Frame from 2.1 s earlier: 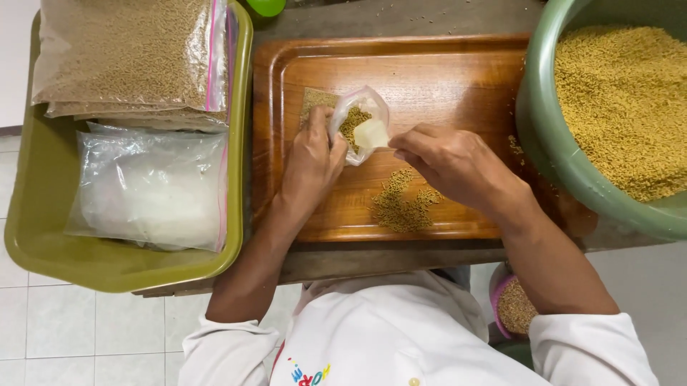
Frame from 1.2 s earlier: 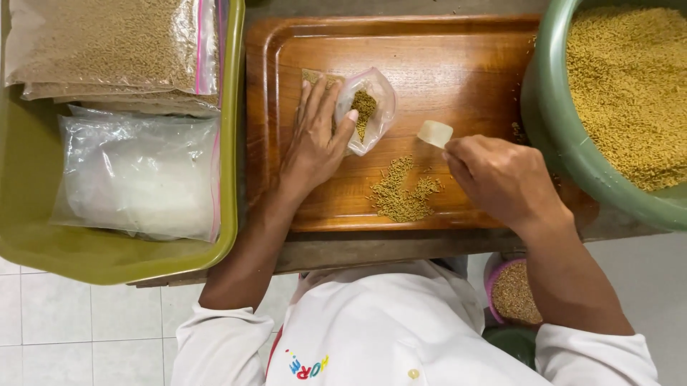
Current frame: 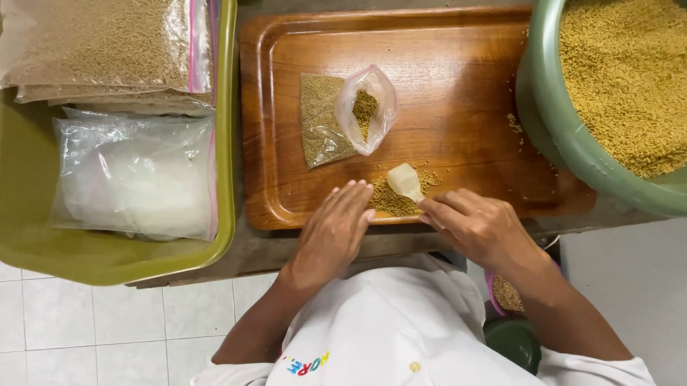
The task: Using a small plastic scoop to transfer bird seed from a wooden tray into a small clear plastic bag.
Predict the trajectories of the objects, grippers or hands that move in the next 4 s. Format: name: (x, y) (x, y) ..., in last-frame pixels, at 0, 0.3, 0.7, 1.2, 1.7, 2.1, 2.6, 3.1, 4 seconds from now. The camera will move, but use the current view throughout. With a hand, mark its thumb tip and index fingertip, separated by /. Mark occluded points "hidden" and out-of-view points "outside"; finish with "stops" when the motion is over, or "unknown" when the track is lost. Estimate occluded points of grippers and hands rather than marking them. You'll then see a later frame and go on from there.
small cream plastic scoop: (407, 183) (390, 172) (453, 164) (453, 195) (424, 202) (428, 198) (440, 182) (379, 113) (428, 169)
left hand: (373, 216)/(374, 188) (382, 225)/(377, 197) (384, 215)/(381, 189) (390, 215)/(385, 202) (388, 211)/(391, 203) (396, 206)/(407, 202) (374, 195)/(379, 184) (373, 198)/(373, 184) (383, 203)/(379, 186)
right hand: (429, 216)/(421, 206) (411, 204)/(406, 194) (460, 185)/(459, 178) (455, 193)/(461, 194) (434, 198)/(432, 201) (455, 187)/(446, 187) (477, 171)/(466, 169) (392, 150)/(384, 134) (438, 207)/(434, 195)

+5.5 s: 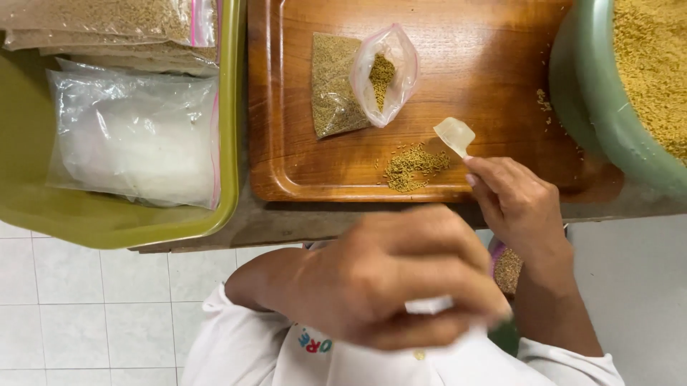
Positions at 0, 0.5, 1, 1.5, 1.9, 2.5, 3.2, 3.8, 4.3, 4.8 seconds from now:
small cream plastic scoop: (456, 137) (417, 148) (386, 171) (402, 152) (443, 130) (463, 150) (453, 172) (396, 77) (455, 141) (421, 164)
left hand: (492, 315)/(506, 319) (380, 179)/(377, 160) (350, 165)/(350, 151) (361, 174)/(363, 158) (387, 175)/(388, 160) (399, 181)/(402, 167) (424, 181)/(427, 183) (379, 160)/(381, 156) (396, 165)/(406, 150) (392, 178)/(397, 160)
right hand: (470, 176)/(463, 166) (435, 190)/(428, 175) (420, 197)/(411, 189) (439, 178)/(428, 168) (460, 165)/(457, 155) (468, 166)/(467, 162) (483, 161)/(472, 162) (406, 121)/(400, 107) (454, 178)/(452, 166) (429, 204)/(423, 190)

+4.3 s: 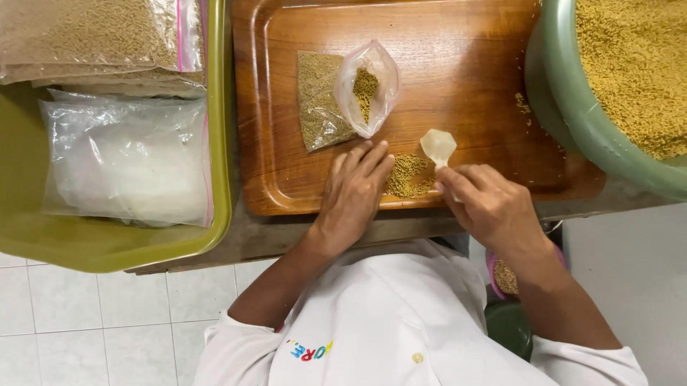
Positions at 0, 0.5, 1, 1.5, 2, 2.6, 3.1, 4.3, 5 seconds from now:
small cream plastic scoop: (439, 149) (409, 172) (450, 182) (426, 185) (443, 161) (430, 117) (420, 155) (418, 186) (437, 130)
left hand: (386, 175)/(394, 160) (382, 188)/(386, 170) (386, 196)/(393, 187) (394, 190)/(399, 194) (376, 180)/(384, 177) (374, 190)/(387, 167) (371, 195)/(377, 173) (389, 190)/(385, 195) (370, 178)/(372, 174)
right hand: (441, 185)/(439, 173) (419, 211)/(413, 198) (460, 176)/(465, 182) (439, 178)/(435, 180) (483, 147)/(469, 148) (436, 158)/(433, 141) (426, 193)/(421, 181) (432, 182)/(431, 187) (469, 126)/(460, 125)

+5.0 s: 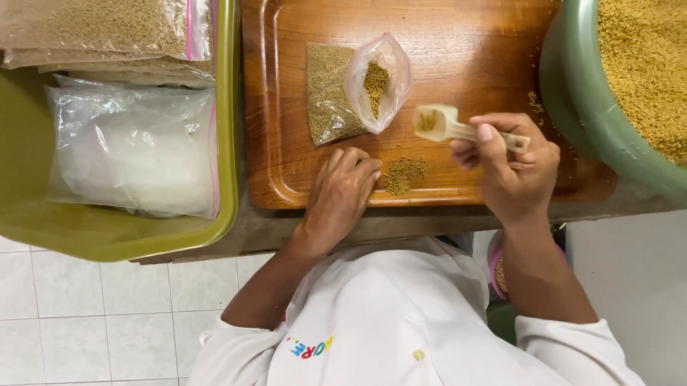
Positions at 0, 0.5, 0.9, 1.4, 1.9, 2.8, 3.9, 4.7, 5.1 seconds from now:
small cream plastic scoop: (449, 127) (443, 119) (423, 170) (408, 152) (437, 172) (434, 173) (412, 177) (402, 188) (421, 171)
left hand: (377, 173)/(380, 170) (386, 167)/(401, 155) (383, 187)/(397, 175) (379, 192)/(381, 177) (386, 192)/(393, 187) (396, 185)/(410, 175) (371, 184)/(381, 169) (352, 184)/(356, 177) (376, 189)/(381, 181)
right hand: (482, 124)/(473, 123) (447, 159)/(444, 145) (430, 207)/(426, 195) (425, 184)/(419, 176) (439, 179)/(445, 177) (460, 158)/(451, 158) (421, 216)/(412, 202) (435, 216)/(423, 208) (443, 199)/(435, 190)

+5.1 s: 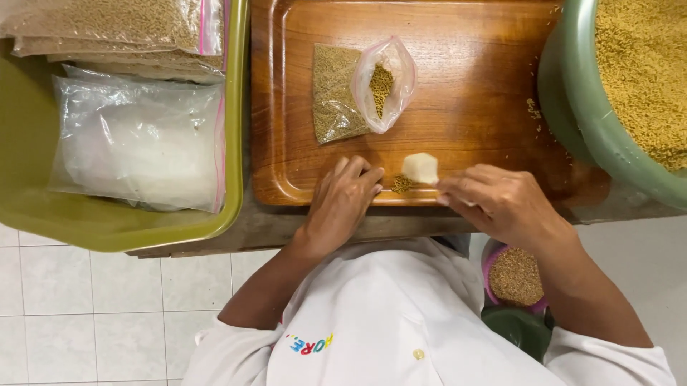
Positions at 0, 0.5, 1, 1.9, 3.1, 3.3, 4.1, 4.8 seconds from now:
small cream plastic scoop: (423, 170) (420, 175) (412, 179) (434, 83) (404, 175) (386, 185) (423, 174) (440, 180)
left hand: (377, 188)/(382, 181) (390, 190)/(389, 191) (393, 188)/(387, 190) (388, 188)/(399, 179) (354, 177)/(364, 161) (350, 172)/(359, 155) (376, 187)/(381, 179) (402, 191)/(399, 192)
right hand: (444, 198)/(436, 189) (423, 184)/(429, 182) (421, 177)/(419, 173) (439, 129)/(435, 111) (429, 211)/(418, 197) (415, 211)/(403, 200) (446, 205)/(436, 194) (445, 189)/(448, 183)

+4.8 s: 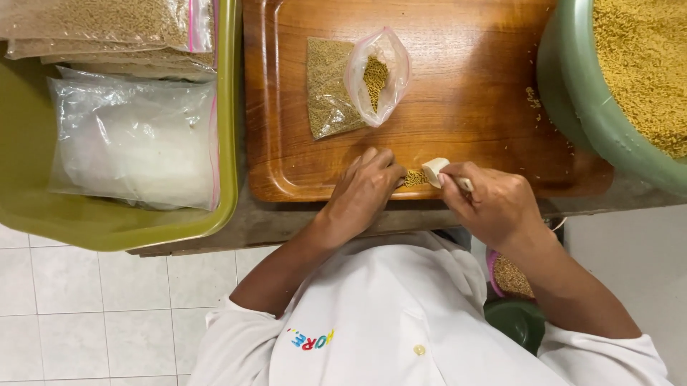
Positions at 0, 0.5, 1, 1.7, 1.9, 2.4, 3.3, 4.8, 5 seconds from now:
small cream plastic scoop: (438, 173) (425, 174) (440, 169) (396, 75) (437, 113) (416, 172) (416, 172) (419, 86) (391, 71)
left hand: (400, 184)/(397, 185) (402, 182)/(400, 184) (416, 182)/(413, 182) (382, 171)/(381, 173) (394, 178)/(397, 174) (383, 181)/(379, 183) (398, 183)/(391, 188) (369, 166)/(366, 166) (377, 178)/(371, 179)
right hand: (443, 181)/(446, 176) (435, 173)/(437, 172) (459, 159)/(452, 160) (404, 115)/(398, 102) (447, 153)/(440, 138) (434, 210)/(424, 197) (424, 169)/(425, 168) (439, 87)/(435, 81) (400, 108)/(393, 95)

